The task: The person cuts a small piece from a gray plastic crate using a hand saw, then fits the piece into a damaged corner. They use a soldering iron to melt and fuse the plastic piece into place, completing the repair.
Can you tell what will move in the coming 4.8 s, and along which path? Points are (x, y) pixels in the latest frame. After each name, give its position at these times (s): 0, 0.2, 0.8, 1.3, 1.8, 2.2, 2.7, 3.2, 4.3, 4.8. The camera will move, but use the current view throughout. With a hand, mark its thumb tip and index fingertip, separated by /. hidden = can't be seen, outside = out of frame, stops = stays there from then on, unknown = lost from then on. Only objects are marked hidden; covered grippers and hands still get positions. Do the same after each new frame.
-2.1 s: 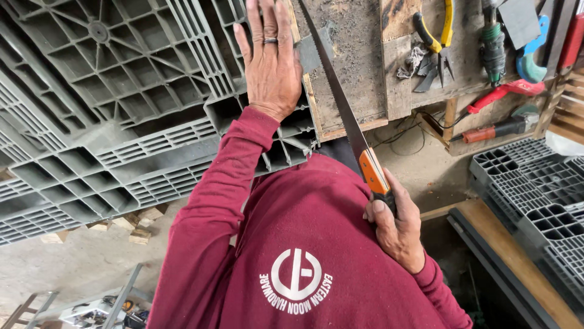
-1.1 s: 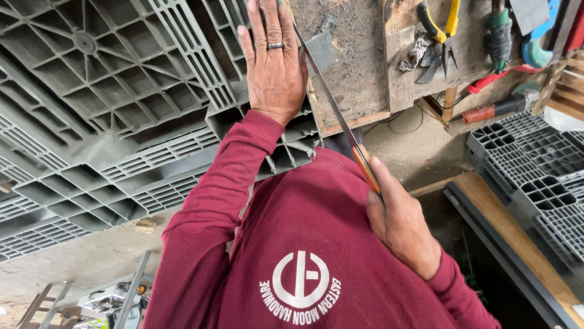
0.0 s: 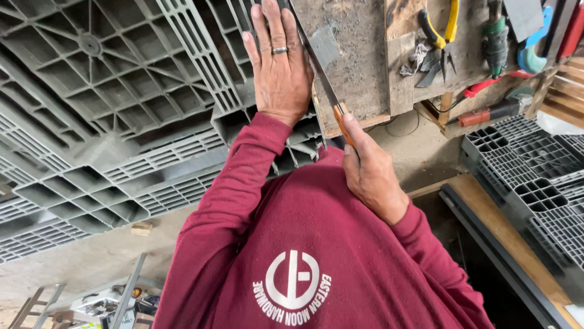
hand saw with orange handle: (326, 84) (330, 86) (362, 135) (323, 66) (328, 66) (373, 134) (344, 93) (362, 103) (348, 89) (336, 61)
left hand: (297, 53)/(281, 14) (294, 55)/(284, 12) (296, 36)/outside (290, 34)/outside (298, 38)/(280, 2) (307, 34)/outside (300, 34)/outside (305, 34)/outside (303, 27)/outside (305, 17)/outside
right hand: (348, 150)/(349, 117) (349, 151)/(354, 120) (392, 208)/(397, 169) (340, 126)/(346, 91) (358, 127)/(359, 93) (396, 195)/(400, 153) (370, 165)/(379, 126) (402, 183)/(406, 142) (385, 169)/(390, 131) (363, 126)/(368, 94)

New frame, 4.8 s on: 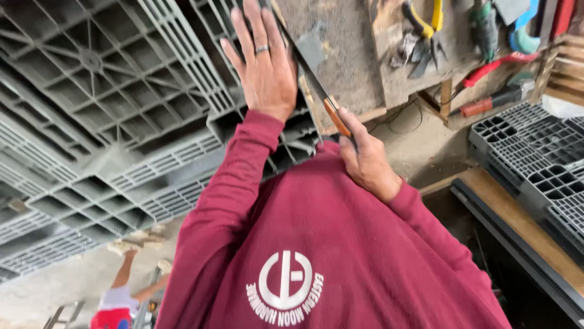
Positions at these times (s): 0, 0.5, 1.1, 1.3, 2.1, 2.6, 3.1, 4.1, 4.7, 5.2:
hand saw with orange handle: (315, 80) (356, 142) (335, 118) (327, 103) (316, 75) (308, 82) (431, 52) outside outside outside
small gray plastic piece: (310, 49) (310, 49) (310, 49) (310, 49) (310, 49) (310, 49) (310, 49) (310, 49) (271, 19) (187, 124)
left hand: (285, 42)/(261, 8) (284, 38)/(257, 1) (281, 41)/(251, 6) (285, 45)/(256, 9) (286, 37)/outside (279, 38)/(254, 2) (281, 35)/(274, 29) (460, 13)/outside (288, 35)/(279, 42) (305, 96)/(295, 82)
right hand: (344, 140)/(346, 109) (388, 209)/(390, 167) (375, 182)/(374, 145) (374, 164)/(371, 129) (349, 130)/(346, 95) (357, 148)/(354, 114) (425, 139)/(438, 107) (503, 8)/outside (357, 80)/(345, 71) (313, 82)/(305, 64)

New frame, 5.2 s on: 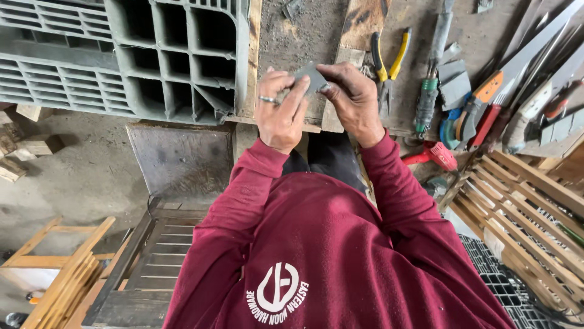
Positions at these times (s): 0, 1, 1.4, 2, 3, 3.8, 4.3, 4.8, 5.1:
small gray plastic piece: (310, 79) (438, 93) (528, 68) (557, 124) (336, 30) outside outside outside outside
small saw with blue handle: (454, 114) (454, 114) (454, 114) (454, 114) (408, 166) (307, 80) (305, 56) (292, 10) (292, 15)
left hand: (304, 96)/(306, 77) (375, 92)/(367, 89) (403, 73)/(397, 71) (426, 109)/(423, 98) (283, 35)/(281, 9) (275, 50)/(280, 6) stops
right hand: (319, 87)/(321, 64) (389, 87)/(376, 101) (469, 98)/(463, 102) (465, 142)/(491, 131) (405, 194)/(417, 183) (308, 127)/(322, 92) (310, 109)/(321, 78) (298, 85)/(309, 56) (300, 95)/(312, 64)

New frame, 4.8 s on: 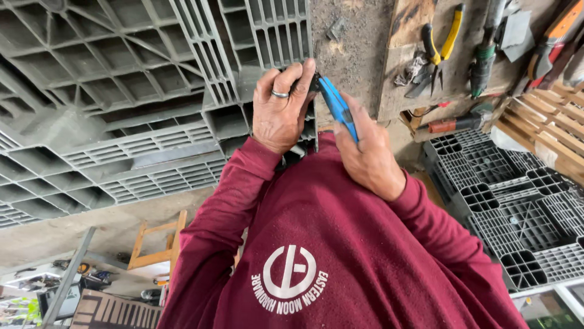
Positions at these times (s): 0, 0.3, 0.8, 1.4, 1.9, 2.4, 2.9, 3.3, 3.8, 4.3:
small gray plastic piece: (313, 82) (314, 83) (312, 82) (316, 94) (339, 77) (321, 147) (329, 113) (332, 102) (334, 103) (336, 98)
small saw with blue handle: (335, 101) (338, 110) (346, 136) (359, 167) (386, 115) (387, 132) stops
left hand: (312, 97)/(313, 65) (311, 98)/(312, 65) (311, 94)/(310, 61) (320, 107)/(316, 73) (346, 88)/(333, 56) (319, 154)/(307, 142) (326, 121)/(320, 121) (329, 113)/(322, 117) (333, 113)/(327, 123) (338, 106)/(328, 113)
right hand: (343, 133)/(347, 103) (347, 142)/(351, 109) (349, 157)/(357, 124) (349, 156)/(360, 129) (374, 108)/(370, 84) (384, 115)/(373, 109) (353, 91)/(346, 84) (343, 93)/(343, 88) (340, 93)/(345, 89) (343, 89)/(348, 85)

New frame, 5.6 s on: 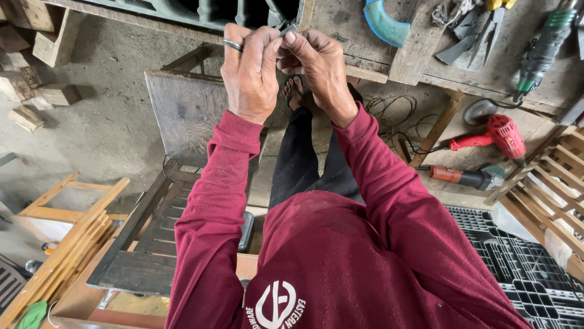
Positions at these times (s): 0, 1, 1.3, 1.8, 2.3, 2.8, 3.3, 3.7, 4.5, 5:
small gray plastic piece: (286, 31) (298, 29) (295, 36) (301, 40) (299, 38) (307, 35) (307, 26) hidden hidden hidden
large gray plastic crate: (192, 11) (192, 11) (192, 11) (192, 11) (192, 11) (192, 11) (192, 11) outside outside outside
left hand: (275, 38)/(275, 34) (286, 41)/(285, 16) (284, 45)/(272, 23) (272, 37)/outside (271, 34)/(263, 5) (284, 40)/(282, 25) (293, 37)/(284, 31) (301, 41)/(304, 30) (288, 75)/(289, 69) (300, 115)/(300, 112)
right hand: (291, 35)/(285, 45) (306, 36)/(288, 47) (305, 45)/(295, 50) (299, 51)/(293, 47) (300, 52)/(292, 47) (309, 45)/(298, 48) (349, 8)/outside outside outside (341, 26)/outside

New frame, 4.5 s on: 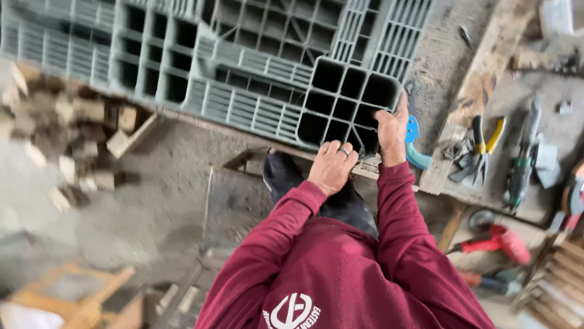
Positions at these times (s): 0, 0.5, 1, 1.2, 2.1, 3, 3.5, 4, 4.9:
small gray plastic piece: hidden hidden (348, 192) (342, 193) (388, 195) (397, 189) (399, 196) (403, 210) (391, 197)
soldering iron with green handle: (523, 163) (523, 163) (523, 163) (533, 179) (435, 118) (457, 137) (388, 175) (388, 158) (378, 162)
large gray plastic crate: (233, 50) (289, 9) (320, 38) (311, 43) (321, 34) (327, 66) (321, 87) stops
left hand: (352, 162)/(353, 158) (356, 187)/(356, 185) (355, 194)/(341, 192) (349, 194)/(336, 190) (380, 194)/(380, 188) (381, 189)/(383, 182) (382, 195)/(406, 197) (393, 205)/(408, 205) (396, 207)/(403, 205)
right hand: (380, 112)/(390, 83) (384, 141)/(408, 115) (557, 193)/outside (563, 198)/outside (452, 144)/(463, 127) (455, 151)/(463, 138) (391, 202)/(396, 198) (388, 190)/(402, 188) (385, 191)/(400, 189)

